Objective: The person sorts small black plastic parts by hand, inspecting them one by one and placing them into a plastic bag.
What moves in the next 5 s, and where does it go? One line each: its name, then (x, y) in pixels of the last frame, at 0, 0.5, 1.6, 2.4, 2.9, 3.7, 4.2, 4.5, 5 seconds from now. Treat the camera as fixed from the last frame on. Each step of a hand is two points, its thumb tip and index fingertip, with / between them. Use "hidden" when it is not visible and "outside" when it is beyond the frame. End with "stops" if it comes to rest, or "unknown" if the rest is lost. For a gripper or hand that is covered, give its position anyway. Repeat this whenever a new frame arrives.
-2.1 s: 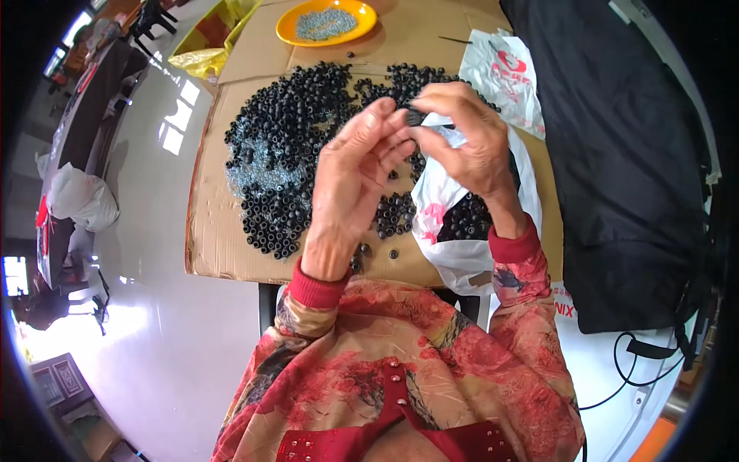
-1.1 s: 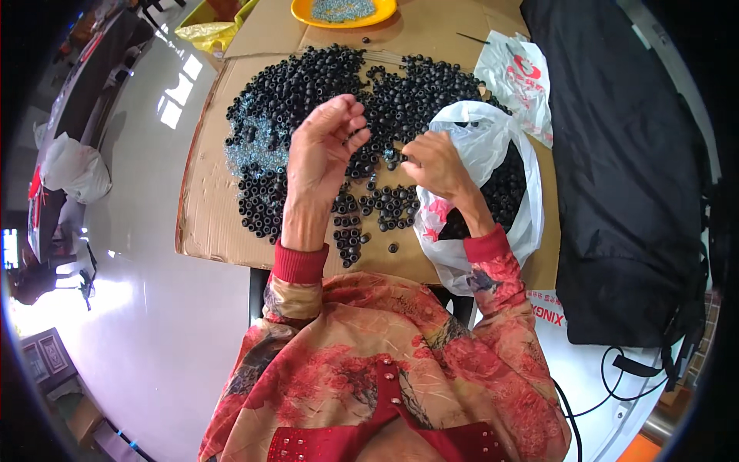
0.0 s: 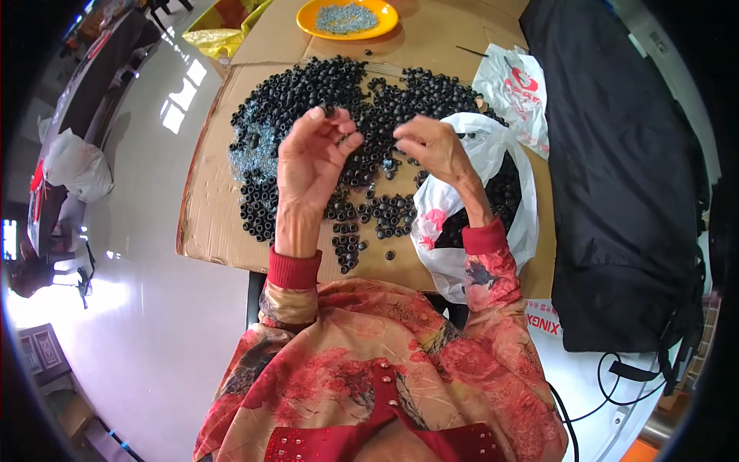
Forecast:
black plastic ring socket: (329, 112) (301, 116) (271, 121) (301, 107) (301, 125) (338, 119) (340, 116) (350, 112) (339, 124)
small black plastic cap: hidden hidden hidden hidden hidden hidden hidden (397, 129) (364, 122)
small clear glass bead: hidden hidden hidden (358, 138) (299, 126) hidden hidden hidden hidden
left hand: (312, 114)/(327, 114) (287, 118)/(300, 118) (257, 127)/(269, 124) (287, 114)/(301, 107) (287, 135)/(300, 123) (331, 126)/(344, 114) (326, 120)/(343, 116) (334, 117)/(353, 115) (320, 132)/(340, 122)
right hand: (400, 145)/(396, 137) (384, 171)/(379, 168) (352, 204)/(353, 204) (365, 142)/(364, 135) (316, 124)/(311, 118) (346, 115)/(344, 112) (400, 162)/(399, 160) (402, 140)/(401, 130) (363, 134)/(363, 116)

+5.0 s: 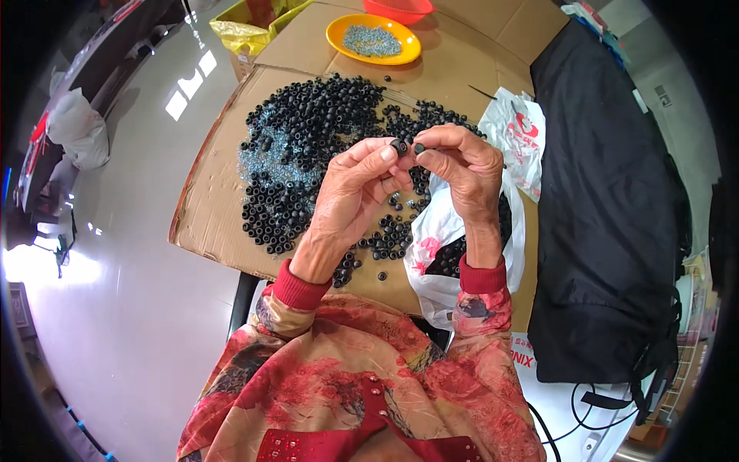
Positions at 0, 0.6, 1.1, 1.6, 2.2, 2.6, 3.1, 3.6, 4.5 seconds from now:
black plastic ring socket: (400, 147) (389, 149) (390, 154) (394, 154) (419, 149) (432, 152) (442, 160) hidden hidden
small black plastic cap: (419, 149) (405, 141) (399, 148) (404, 148) (425, 144) hidden hidden hidden hidden
left hand: (385, 149)/(399, 145) (373, 154)/(392, 147) (377, 160)/(393, 149) (384, 160)/(393, 150) (397, 148)/(412, 154) (413, 150)/(427, 153) (430, 160)/(439, 158) (392, 141)/(399, 139) (352, 126)/(360, 126)
right hand: (417, 158)/(420, 144) (409, 151)/(413, 133) (402, 157)/(406, 140) (405, 159)/(411, 144) (423, 161)/(433, 137) (436, 162)/(448, 142) (448, 168)/(455, 157) (500, 224)/(506, 213) (404, 186)/(404, 182)

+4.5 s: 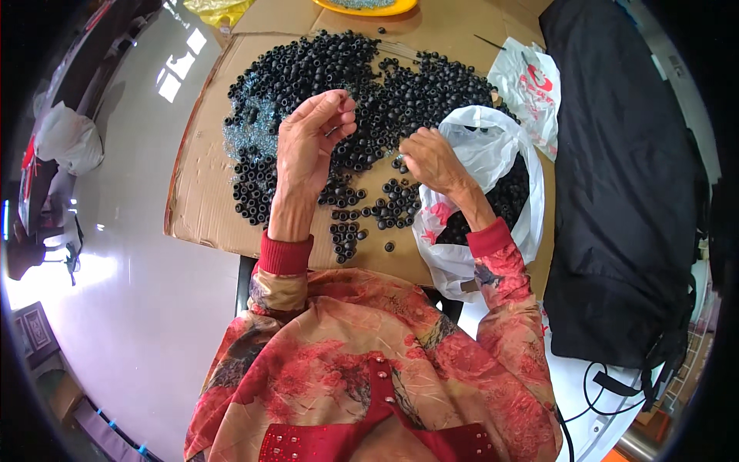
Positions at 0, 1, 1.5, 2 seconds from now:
left hand: (332, 97)/(344, 94) (357, 100)/(367, 101) (382, 142)/(381, 138) (380, 147)/(379, 142)
right hand: (409, 160)/(408, 155) (416, 140)/(417, 138) (412, 158)/(412, 156) (414, 172)/(414, 166)

